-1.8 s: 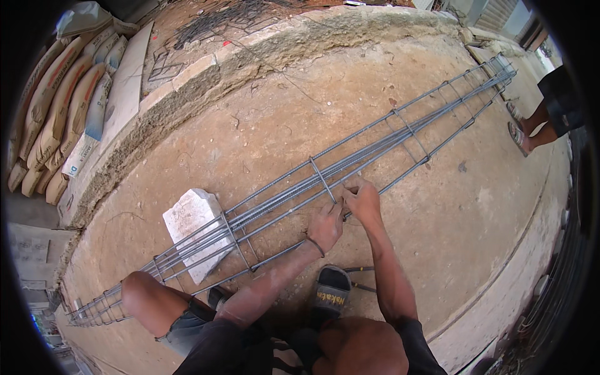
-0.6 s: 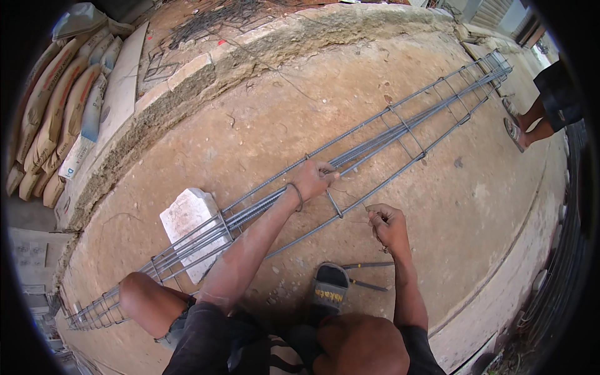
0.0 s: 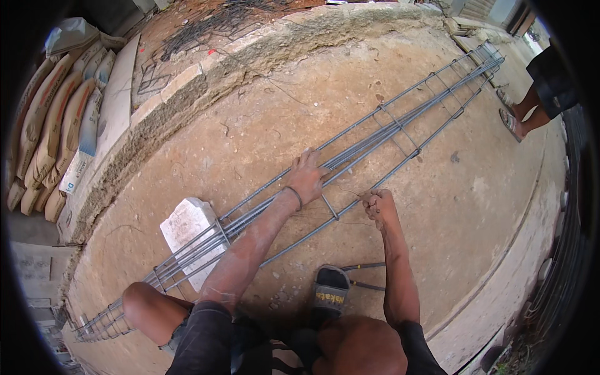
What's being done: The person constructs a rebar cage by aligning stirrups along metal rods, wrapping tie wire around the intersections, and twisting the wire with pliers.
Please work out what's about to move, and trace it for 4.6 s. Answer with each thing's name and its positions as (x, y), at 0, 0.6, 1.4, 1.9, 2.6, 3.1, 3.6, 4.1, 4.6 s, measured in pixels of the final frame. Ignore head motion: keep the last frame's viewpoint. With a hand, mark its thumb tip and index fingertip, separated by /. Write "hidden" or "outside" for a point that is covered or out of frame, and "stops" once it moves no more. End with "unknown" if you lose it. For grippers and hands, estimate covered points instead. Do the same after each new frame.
thin tie wire: (362, 199) (359, 187) (352, 193) (342, 195) (329, 193) (330, 193) (335, 200) (342, 206) (334, 197)
long steel rebar rod: (279, 206) (278, 200) (276, 200) (272, 209) (268, 222) (270, 222) (272, 231) (271, 233) (263, 228)
left hand: (320, 179)/(325, 173) (318, 185)/(322, 178) (313, 178)/(321, 171) (312, 185)/(314, 170) (312, 196)/(309, 182) (320, 200)/(312, 195) (319, 201)/(309, 192) (323, 196)/(328, 196) (311, 188)/(303, 183)
right hand: (364, 195)/(363, 197) (362, 187)/(361, 189) (352, 195)/(352, 198) (343, 203)/(341, 203) (331, 197)/(338, 205) (333, 197)/(341, 205) (339, 206)/(347, 212) (344, 208)/(346, 216) (341, 204)/(340, 202)

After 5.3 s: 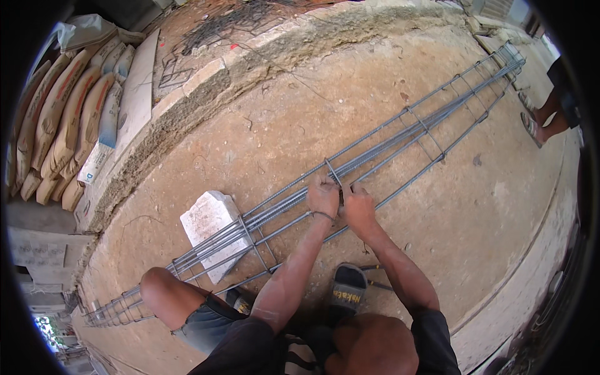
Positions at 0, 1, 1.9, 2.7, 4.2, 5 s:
long steel rebar rod: (291, 223) (292, 223) (295, 220) (296, 220) (212, 185) hidden
left hand: (335, 185)/(330, 183) (343, 196)/(334, 186) (344, 190)/(326, 180) (347, 190)/(332, 180) (185, 152)/(189, 135) (37, 110)/(46, 101)
right hand: (342, 200)/(345, 191) (346, 210)/(345, 206) (345, 184)/(345, 184) (349, 179)/(351, 177) (373, 304)/(375, 288) (48, 77)/(78, 31)

